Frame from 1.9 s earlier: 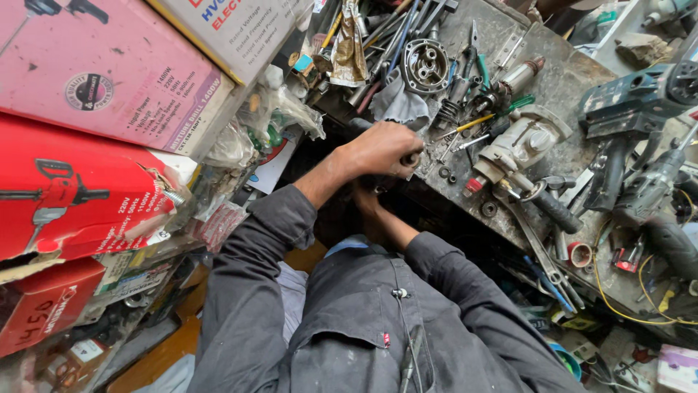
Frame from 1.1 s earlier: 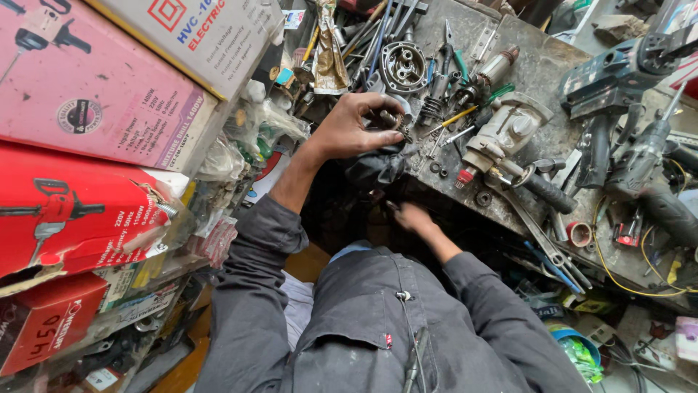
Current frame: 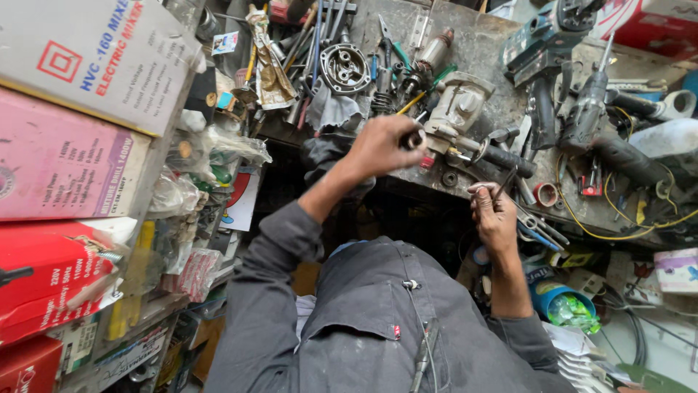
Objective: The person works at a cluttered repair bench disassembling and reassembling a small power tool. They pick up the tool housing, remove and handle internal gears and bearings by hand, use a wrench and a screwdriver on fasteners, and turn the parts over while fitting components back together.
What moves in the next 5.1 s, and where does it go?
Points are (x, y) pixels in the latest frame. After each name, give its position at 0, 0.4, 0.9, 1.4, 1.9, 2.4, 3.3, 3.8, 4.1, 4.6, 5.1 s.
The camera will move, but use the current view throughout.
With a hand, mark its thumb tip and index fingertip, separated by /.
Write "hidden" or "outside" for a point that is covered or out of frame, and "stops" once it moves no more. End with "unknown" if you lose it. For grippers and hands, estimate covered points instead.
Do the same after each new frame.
short metal gear shaft: (414, 140) (413, 121) (412, 101) (410, 84) stops
dark grey rag: (327, 158) (327, 158) (327, 158) (327, 158) (327, 158) (327, 158) (347, 161) (332, 156) (340, 160) (322, 81) (330, 103)
thin metal rod tool: (503, 186) (546, 206) (668, 230) (657, 109) (660, 80) hidden hidden hidden hidden hidden hidden
gear spindle with bearing: hidden hidden hidden hidden hidden hidden hidden hidden hidden (598, 133) (433, 158)
yellow-handled screwdriver: hidden hidden hidden hidden hidden hidden hidden hidden hidden (562, 189) (460, 181)
left hand: (424, 153)/(418, 137) (418, 138)/(411, 126) (412, 134)/(392, 125) (417, 134)/(395, 125) (377, 139)/(370, 127) (336, 165)/(334, 159) (344, 166)/(337, 154) (369, 166)/(367, 151) (317, 139)/(315, 139) (323, 70)/(317, 74) (402, 175)/(405, 134)
right hand: (481, 190)/(471, 192) (535, 208)/(526, 211) (654, 224)/(643, 223) (640, 122)/(644, 120) (625, 97)/(653, 96) (607, 114)/(640, 112) (620, 103)/(649, 109) unknown

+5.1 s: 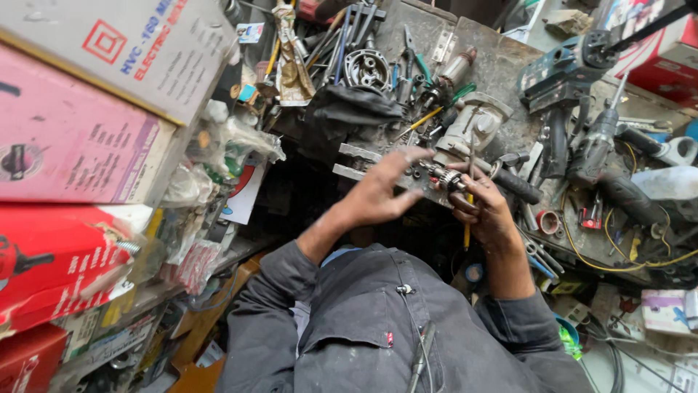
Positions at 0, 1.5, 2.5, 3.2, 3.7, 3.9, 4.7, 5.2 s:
gear spindle with bearing: (445, 176) (349, 153) (345, 153) (360, 156) stops
yellow-handled screwdriver: (469, 202) (366, 205) (345, 201) (317, 195) (307, 192) (316, 197) (390, 221) (370, 206)
left hand: (416, 191)/(425, 150) (358, 168)/(353, 145) (354, 169)/(356, 147) (358, 175)/(365, 149) (354, 173)/(365, 149) (354, 173)/(366, 150) (355, 171)/(365, 146) (358, 172)/(366, 141)
right hand: (467, 176)/(452, 166) (372, 213)/(364, 200) (330, 197)/(332, 190) (310, 170)/(298, 163) (319, 167)/(312, 181) (328, 173)/(318, 183) (358, 198)/(357, 197) (371, 212)/(364, 216)

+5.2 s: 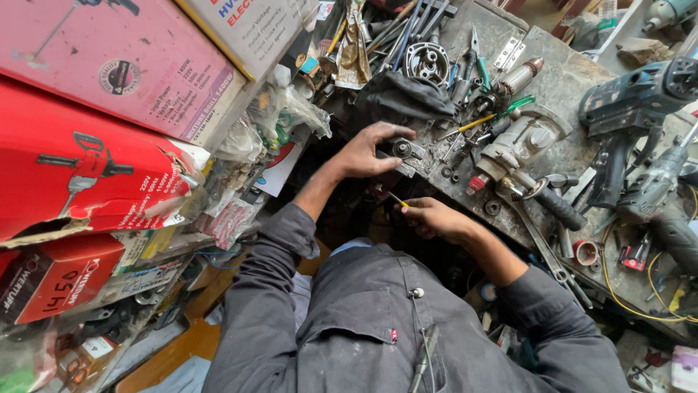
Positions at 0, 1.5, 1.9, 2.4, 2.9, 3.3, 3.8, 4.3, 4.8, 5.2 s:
yellow-handled screwdriver: (402, 203) (402, 207) (401, 206) (399, 202) (455, 234) (596, 273) (602, 252) (608, 258) stops
adjustable wrench: (534, 238) (534, 238) (534, 238) (534, 238) (534, 238) (534, 238) (534, 238) (515, 213) (539, 251) (509, 219)
left hand: (398, 166)/(413, 136) (418, 158)/(413, 153) (418, 156)/(412, 153) (418, 152)/(414, 148) (416, 152)/(409, 151) (415, 152)/(409, 151) (415, 152)/(410, 151) (419, 152)/(410, 151) (421, 155)/(412, 151) (422, 163)/(416, 145)
right hand: (402, 210)/(394, 212) (397, 207)/(403, 207) (397, 209)/(400, 205) (393, 206)/(395, 199) (446, 239)/(450, 239) (585, 272)/(588, 274) (597, 256)/(612, 256) (514, 221)/(533, 210) (537, 266)/(549, 253) (511, 219)/(499, 227)

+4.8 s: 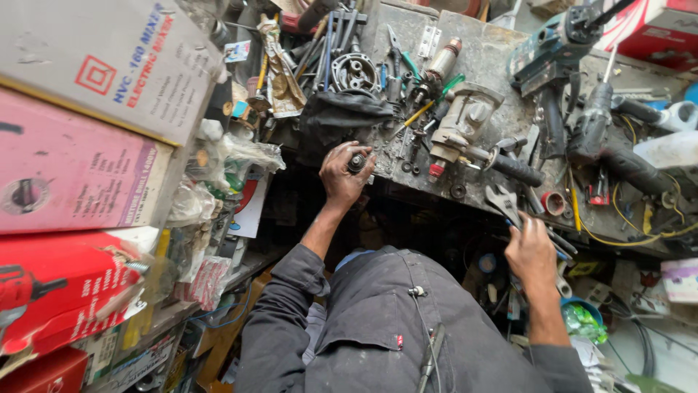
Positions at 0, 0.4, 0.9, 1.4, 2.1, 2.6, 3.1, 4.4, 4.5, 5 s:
adjustable wrench: (510, 213) (473, 192) (404, 188) (400, 204) (390, 212) (396, 207) (400, 197) (399, 204) (406, 208) (498, 204)
left hand: (373, 158)/(364, 157) (377, 165)/(366, 150) (361, 182)/(361, 139) (359, 185)/(366, 143) (377, 185)/(374, 155) (384, 174)/(373, 156) (374, 166)/(363, 154) (375, 180)/(369, 157) (366, 175)/(370, 157) (360, 175)/(365, 156)
right hand: (513, 228)/(520, 212) (474, 192)/(467, 203) (394, 177)/(393, 191) (388, 192)/(383, 204) (392, 208)/(382, 225) (408, 214)/(412, 244) (414, 196)/(428, 224) (407, 232)/(405, 227) (414, 236)/(411, 231) (493, 228)/(501, 226)

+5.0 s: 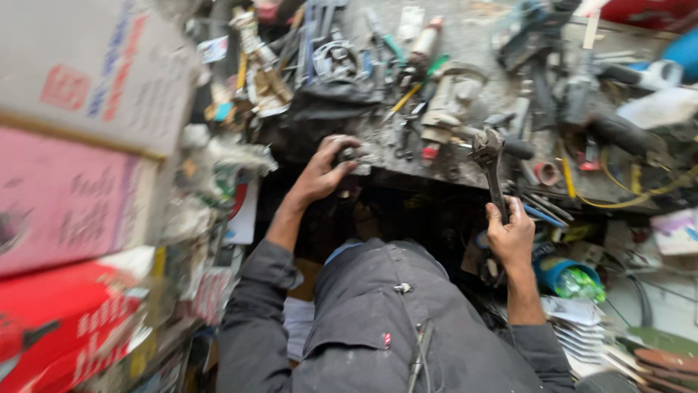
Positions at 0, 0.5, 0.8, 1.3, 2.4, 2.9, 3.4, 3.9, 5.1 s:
yellow-handled screwdriver: (567, 172) (567, 172) (567, 172) (567, 172) (567, 172) (567, 172) (570, 168) (603, 175) (374, 202)
adjustable wrench: (494, 180) (581, 163) (575, 161) (569, 169) (559, 171) stops
right hand: (491, 204)/(498, 202) (570, 192)/(584, 176) (569, 183)/(582, 161) (567, 193)/(576, 172) (568, 179)/(571, 175) (554, 167)/(563, 161) (560, 164)/(572, 163) (612, 192)/(614, 195) (368, 200)/(376, 214)

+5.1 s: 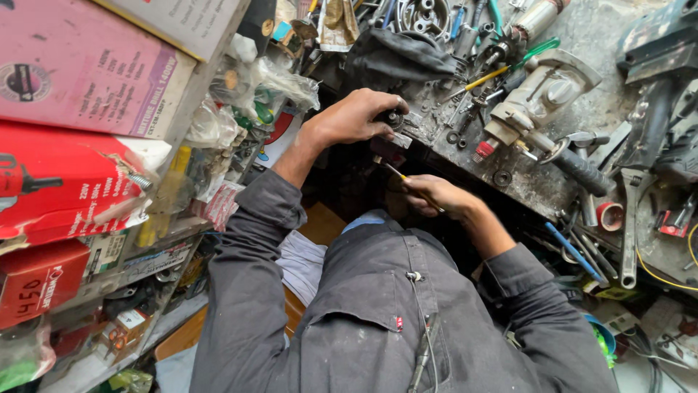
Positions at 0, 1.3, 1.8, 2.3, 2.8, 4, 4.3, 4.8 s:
yellow-handled screwdriver: (406, 180) (339, 150) (373, 170) (415, 187) (409, 176) (393, 166) (395, 170) (399, 176)
left hand: (391, 135)/(405, 109) (389, 135)/(405, 110) (389, 138)/(406, 116) (391, 136)/(407, 113) (391, 139)/(407, 116) (421, 127)/(405, 125) (418, 121)/(406, 121) (413, 128)/(415, 118)
right hand: (402, 175)/(405, 191) (344, 133)/(331, 134) (363, 153)/(368, 163) (384, 163)/(387, 176) (402, 187)/(402, 193) (378, 164)/(382, 140) (366, 136)/(379, 122) (395, 181)/(418, 184)

